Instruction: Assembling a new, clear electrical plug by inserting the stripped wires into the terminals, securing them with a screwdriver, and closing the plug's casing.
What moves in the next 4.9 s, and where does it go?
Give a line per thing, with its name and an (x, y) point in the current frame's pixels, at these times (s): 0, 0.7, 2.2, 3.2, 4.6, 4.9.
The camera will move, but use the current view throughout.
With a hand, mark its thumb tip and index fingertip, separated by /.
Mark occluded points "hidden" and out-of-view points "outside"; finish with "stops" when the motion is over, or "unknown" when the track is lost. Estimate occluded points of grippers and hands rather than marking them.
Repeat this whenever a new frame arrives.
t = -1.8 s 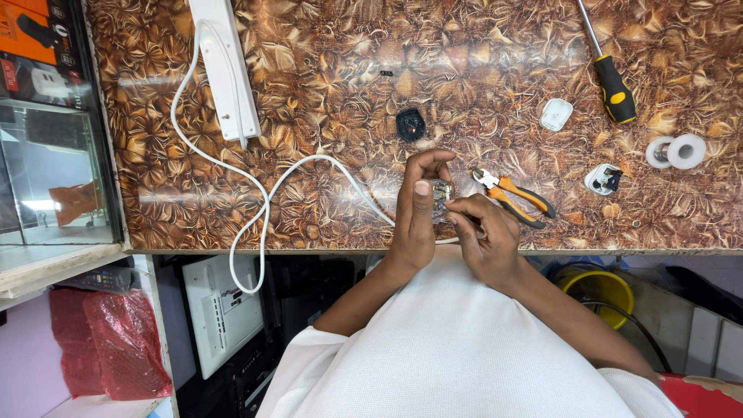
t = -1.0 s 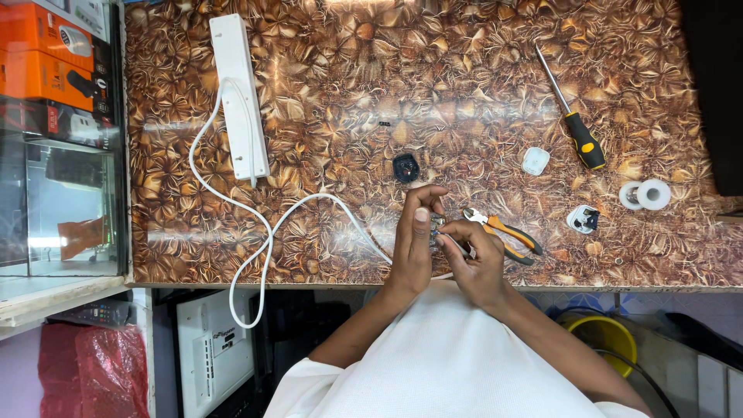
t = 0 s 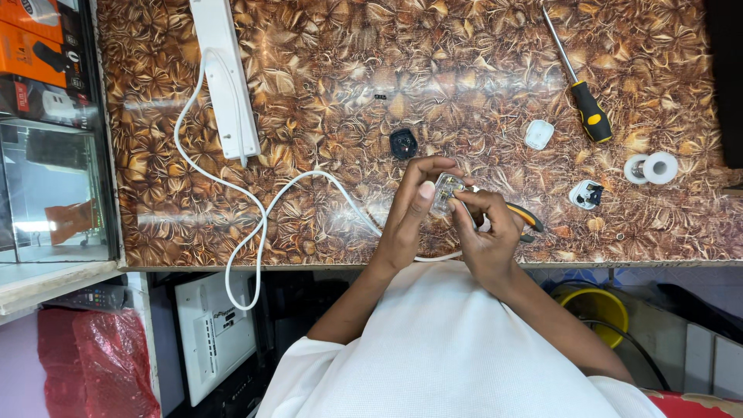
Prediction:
left hand: (424, 189)/(450, 163) (445, 203)/(471, 173) (450, 211)/(473, 174) (448, 211)/(474, 178) (457, 202)/(472, 168) (456, 202)/(469, 165)
right hand: (454, 199)/(459, 193) (464, 211)/(459, 195) (459, 220)/(468, 209) (459, 221)/(467, 210) (470, 219)/(478, 198) (466, 222)/(472, 208)

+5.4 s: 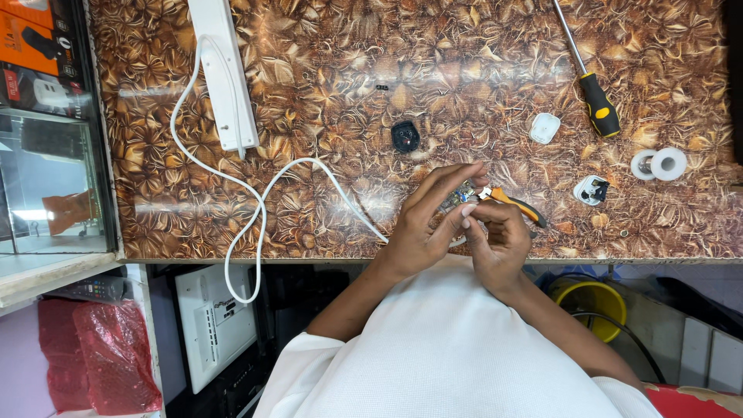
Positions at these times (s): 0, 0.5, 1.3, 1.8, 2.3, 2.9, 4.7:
clear electrical plug: (459, 195) (442, 193) (434, 182) (426, 182) (424, 181) (415, 174) (427, 173)
black and yellow screwdriver: (589, 80) (589, 80) (578, 170) (571, 236) (565, 233) (544, 237) (604, 275)
white power strip cord: (305, 160) (306, 155) (288, 156) (286, 158) (286, 158) (283, 158) (292, 155)
left hand: (469, 204)/(478, 163) (454, 197)/(461, 157) (445, 188)/(448, 149) (439, 185)/(441, 148) (438, 183)/(437, 145) (421, 181)/(420, 140) (437, 183)/(437, 138)
right hand: (467, 220)/(475, 207) (557, 151)/(562, 136) unknown

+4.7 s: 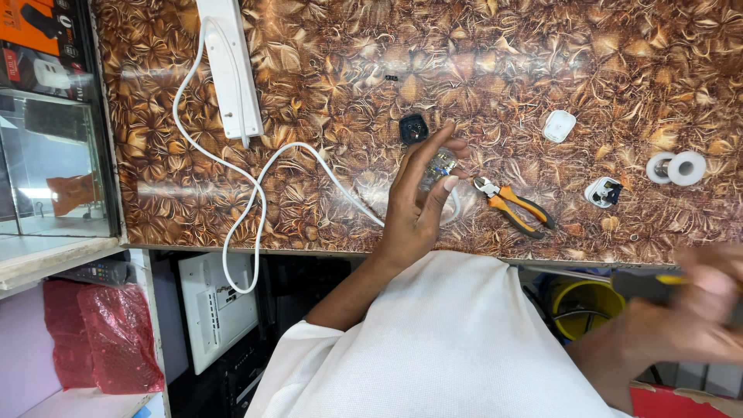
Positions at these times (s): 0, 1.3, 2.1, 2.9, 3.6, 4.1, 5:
clear electrical plug: (438, 167) (477, 190) (457, 184) (455, 180) (447, 178) (457, 180) (467, 189)
black and yellow screwdriver: (625, 282) (511, 225) (510, 226) (515, 234) (518, 236) (505, 235) (506, 232)
left hand: (448, 178)/(450, 129) (466, 210)/(485, 157) (455, 197)/(468, 151) (467, 201)/(479, 197) (456, 193)/(478, 174) (432, 194)/(478, 140) (460, 216)/(488, 148)
right hand: (702, 277)/(697, 272) (477, 212)/(487, 209) (476, 219)/(497, 197) (479, 220)/(492, 202) (486, 223)/(504, 200) (471, 222)/(486, 201) (477, 216)/(490, 195)

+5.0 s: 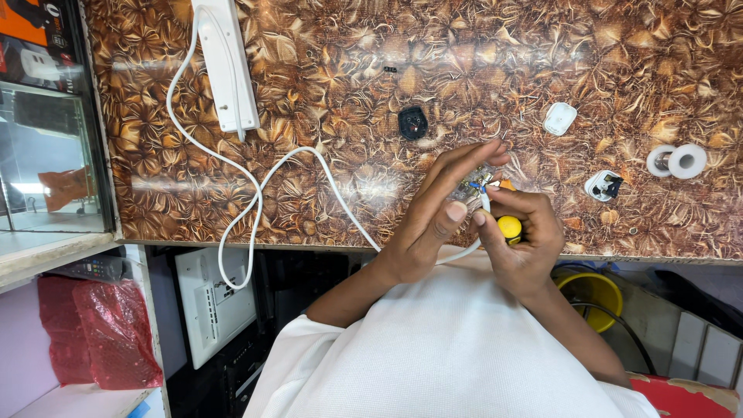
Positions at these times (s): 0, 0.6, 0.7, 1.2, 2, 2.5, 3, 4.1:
black and yellow screwdriver: (509, 229) (500, 236) (500, 237) (507, 241) (507, 240) (504, 243) (501, 244) (513, 245)
left hand: (465, 213)/(494, 143) (468, 202)/(489, 149) (467, 201)/(489, 149) (474, 204)/(494, 153) (474, 204)/(492, 151) (475, 205)/(494, 152) (477, 207)/(491, 153) (462, 196)/(484, 160)

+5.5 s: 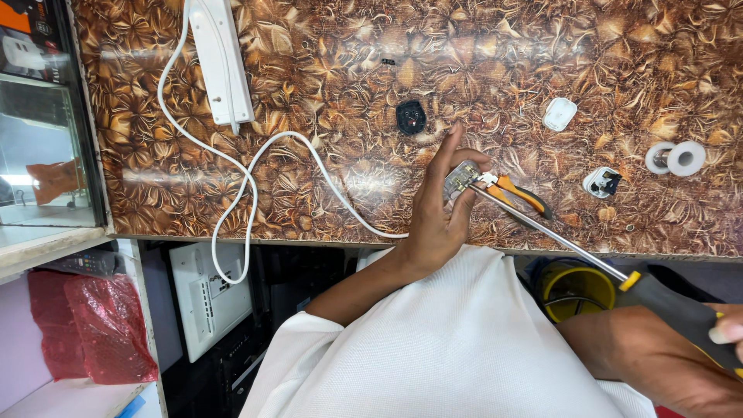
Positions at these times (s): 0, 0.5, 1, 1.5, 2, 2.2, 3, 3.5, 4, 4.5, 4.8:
clear electrical plug: (461, 179) (454, 177) (424, 157) (421, 152) (420, 149) (423, 145) (445, 159) (445, 158) (436, 153) (429, 156) (425, 155)
black and yellow screwdriver: (639, 286) (615, 277) (550, 263) (558, 248) (564, 229) (598, 219) (617, 103) stops
white power strip cord: (287, 134) (287, 134) (287, 134) (287, 134) (287, 134) (287, 134) (287, 134) (294, 133) (306, 141) (311, 146) (318, 151)
left hand: (475, 188)/(454, 132) (473, 181)/(447, 126) (440, 157)/(411, 113) (432, 152)/(402, 109) (437, 144)/(404, 101) (439, 143)/(419, 101) (468, 163)/(464, 133) (468, 162)/(466, 131) (461, 156)/(472, 156) (454, 159)/(457, 155) (446, 167)/(452, 165)
right hand: outside/(734, 372) outside/(715, 361) (648, 411)/(683, 325) (645, 339)/(658, 318) (648, 305)/(705, 277) (702, 287)/(714, 260) (597, 151)/(603, 134) (468, 185)/(459, 177) (494, 179)/(481, 175) (488, 184)/(482, 180) (481, 191)/(481, 183)

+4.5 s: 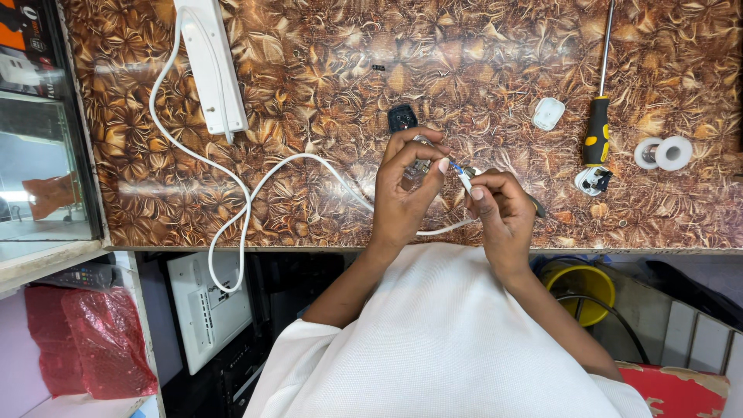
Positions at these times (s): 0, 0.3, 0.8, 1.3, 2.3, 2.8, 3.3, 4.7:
clear electrical plug: (418, 161) (415, 161) (426, 161) (430, 164) (435, 166) (437, 166) stops
left hand: (443, 164)/(446, 160) (436, 171)/(441, 170) (404, 156)/(433, 123) (408, 171)/(429, 128) (421, 184)/(438, 133) (427, 185)/(442, 136) stops
right hand: (478, 187)/(472, 183) (472, 194)/(471, 186) (460, 203)/(466, 193) (451, 202)/(454, 191) (446, 206)/(452, 194) (447, 205)/(450, 194) (450, 203)/(453, 175) (461, 197)/(461, 177)

